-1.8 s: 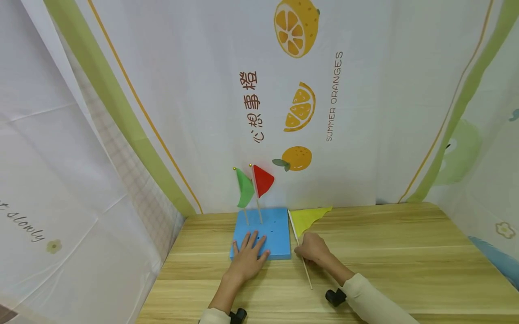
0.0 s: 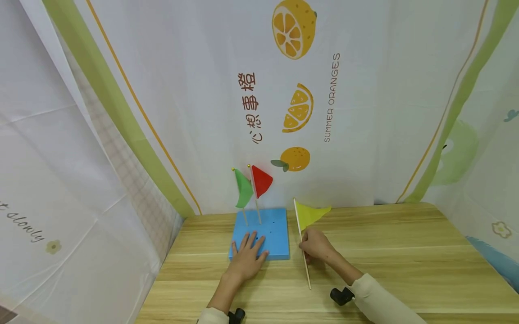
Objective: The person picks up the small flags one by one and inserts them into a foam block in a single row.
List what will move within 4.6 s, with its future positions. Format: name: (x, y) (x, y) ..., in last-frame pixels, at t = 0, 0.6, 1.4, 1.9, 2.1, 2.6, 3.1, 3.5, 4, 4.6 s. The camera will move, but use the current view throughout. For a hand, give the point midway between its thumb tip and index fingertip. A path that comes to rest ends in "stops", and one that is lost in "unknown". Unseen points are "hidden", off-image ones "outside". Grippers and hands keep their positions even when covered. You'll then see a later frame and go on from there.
yellow flag on a stick: (305, 221) (304, 216) (305, 206) (306, 195) (306, 192) (303, 187) (302, 182) (300, 179) (294, 176) (291, 173)
right hand: (300, 249) (299, 243) (299, 236) (298, 229) (297, 226) (295, 219) (292, 213) (289, 208) (283, 205) (278, 200)

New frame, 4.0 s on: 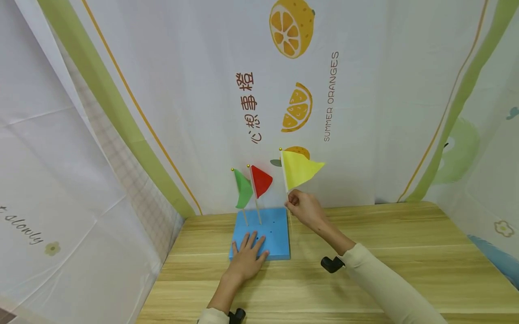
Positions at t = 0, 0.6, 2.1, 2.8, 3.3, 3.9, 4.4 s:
yellow flag on a stick: (294, 176) (290, 173) (278, 180) (274, 186) stops
right hand: (283, 205) (277, 200) (268, 197) (268, 203) (268, 205) (268, 205) (276, 203)

